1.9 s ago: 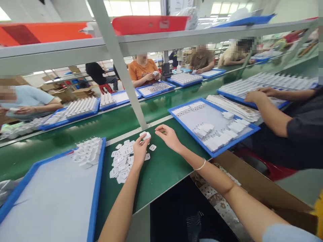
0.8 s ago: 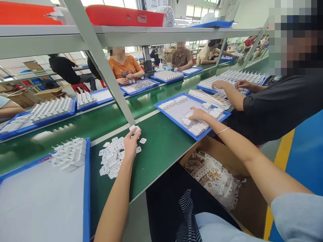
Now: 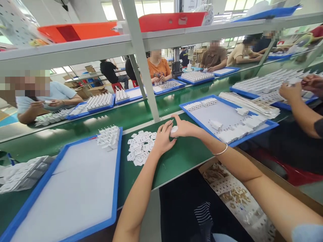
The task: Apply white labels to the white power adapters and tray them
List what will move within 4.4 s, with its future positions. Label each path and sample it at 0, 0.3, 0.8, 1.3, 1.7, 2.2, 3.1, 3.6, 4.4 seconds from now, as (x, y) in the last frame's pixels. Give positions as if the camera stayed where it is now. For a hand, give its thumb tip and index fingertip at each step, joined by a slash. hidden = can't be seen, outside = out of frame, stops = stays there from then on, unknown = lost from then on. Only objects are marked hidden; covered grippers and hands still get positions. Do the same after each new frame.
pair of white power adapters: (174, 131) (164, 129) (164, 122) (166, 123) (168, 123) stops
left hand: (175, 140)/(175, 124) (168, 133)/(166, 124) (168, 128)/(165, 124) (171, 129)/(167, 123) (173, 130)/(169, 120) (169, 128)/(167, 120) (169, 129)/(169, 121) stops
right hand: (172, 137)/(170, 118) (164, 128)/(162, 120) (167, 123)/(167, 122) (170, 117)/(172, 119) (172, 114)/(175, 121) (172, 120)/(172, 119) (170, 122)/(172, 119) stops

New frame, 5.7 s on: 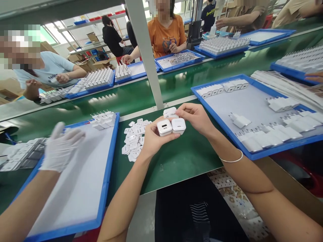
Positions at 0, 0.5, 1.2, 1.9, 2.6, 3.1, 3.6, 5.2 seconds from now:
white square label: (179, 124) (173, 119) hidden hidden hidden hidden (181, 123) hidden
white square label: hidden (180, 111) (170, 127) (171, 128) (171, 128) (170, 127) (172, 129) hidden
left hand: (183, 136)/(176, 122) (175, 127)/(170, 116) (175, 127)/(176, 118) (176, 126)/(176, 119) (176, 126)/(177, 118) (177, 126)/(177, 119) (183, 130)/(180, 119) unknown
right hand: (175, 112)/(179, 118) (180, 105)/(181, 109) (169, 123)/(171, 124) (169, 123)/(175, 126) (169, 124)/(176, 124) (172, 124)/(172, 126) (177, 116)/(169, 109) (206, 120)/(204, 110)

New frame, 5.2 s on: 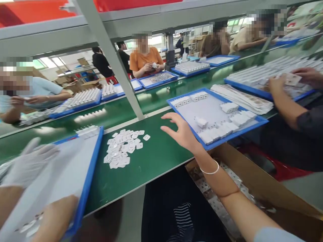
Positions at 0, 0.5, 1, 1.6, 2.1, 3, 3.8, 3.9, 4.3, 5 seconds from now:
stack of white labels: hidden hidden (112, 175) hidden hidden hidden (136, 127) (138, 129) (140, 130) (137, 126)
pair of white power adapters: hidden hidden (222, 110) (152, 131) (140, 131) (145, 136) (136, 134) (137, 136) (139, 138) (137, 135)
right hand: (165, 125)/(164, 118) (206, 118)/(209, 114) (216, 113)/(226, 100) (148, 143)/(146, 126) (138, 135)/(140, 133) (139, 144)/(143, 129) (137, 127)/(142, 127) (137, 128)/(144, 130) (138, 131)/(144, 129) (145, 116)/(149, 116)

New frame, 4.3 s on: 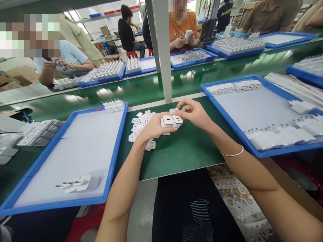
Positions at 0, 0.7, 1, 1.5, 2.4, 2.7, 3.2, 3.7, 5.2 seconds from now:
stack of white labels: (174, 111) (171, 105) (167, 101) (170, 102) (171, 103) (171, 104) (173, 103) (170, 104) (176, 107)
pair of white power adapters: (172, 120) (170, 116) (168, 115) (171, 118) (172, 118) (172, 119) (172, 117) (170, 116) (173, 119)
white square label: hidden (189, 97) (183, 108) (177, 113) (178, 114) (177, 114) (177, 113) (176, 114) (180, 117)
left hand: (178, 131)/(177, 121) (177, 123)/(176, 111) (175, 118)/(175, 106) (176, 119)/(178, 107) (176, 120)/(180, 108) (176, 120)/(179, 108) (180, 122)/(180, 109) (181, 124)/(178, 109) (182, 129)/(180, 116)
right hand: (173, 112)/(178, 111) (190, 93)/(191, 95) (181, 103)/(180, 103) (177, 109)/(178, 109) (176, 110)/(181, 108) (176, 109)/(181, 108) (175, 110)/(180, 109) (179, 109)/(174, 108) (180, 106)/(178, 108)

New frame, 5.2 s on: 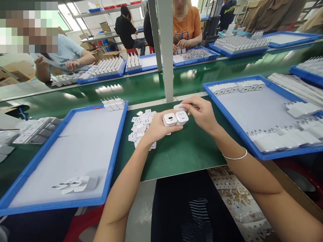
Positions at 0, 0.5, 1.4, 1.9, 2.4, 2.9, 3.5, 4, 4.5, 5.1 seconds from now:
pair of white power adapters: (176, 118) (174, 116) (178, 121) (178, 121) (178, 121) (178, 121) (181, 119) (183, 119) (184, 121) (177, 120)
white square label: hidden (188, 106) (177, 122) (177, 122) (176, 122) (176, 122) (175, 121) (175, 123) (176, 124) (173, 123)
left hand: (185, 129)/(183, 116) (181, 122)/(181, 110) (184, 122)/(186, 119) (183, 122)/(186, 120) (184, 122)/(186, 121) (184, 121)/(186, 120) (185, 123)/(188, 114) (187, 122)/(190, 112) (188, 124)/(190, 113) (189, 124)/(188, 112)
right hand: (183, 105)/(181, 107) (187, 102)/(187, 102) (177, 117)/(177, 117) (177, 117)/(177, 118) (175, 117)/(176, 118) (174, 117)/(176, 118) (180, 111)/(180, 103) (175, 119)/(175, 103) (173, 129)/(175, 105) (187, 109)/(175, 106)

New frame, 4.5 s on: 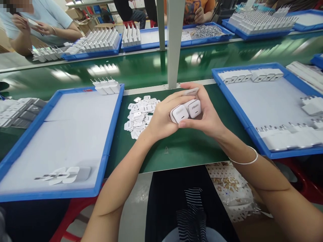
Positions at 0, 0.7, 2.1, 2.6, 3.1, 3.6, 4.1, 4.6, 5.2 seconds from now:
stack of white labels: (190, 92) (188, 92) hidden (177, 93) (184, 97) (181, 94) (184, 94) (186, 95) (187, 95)
pair of white power adapters: (186, 111) (178, 110) (101, 84) (87, 142) stops
pair of white power adapters: (313, 106) (313, 106) (300, 93) (178, 108) (180, 112) (178, 110) (180, 111) stops
left hand: (195, 115)/(198, 102) (196, 116)/(196, 100) (154, 104)/(148, 84) (180, 110)/(181, 98) (189, 123)/(188, 107) (188, 115)/(188, 100) (191, 115)/(189, 101) (191, 117)/(192, 104) (195, 122)/(195, 104)
right hand: (178, 121)/(181, 90) (198, 95)/(181, 92) (282, 98)/(307, 88) (177, 107)/(182, 106) (187, 97)/(191, 102) (189, 105)/(194, 112) (190, 107)/(195, 114) (189, 108)/(197, 115) (192, 102)/(195, 116)

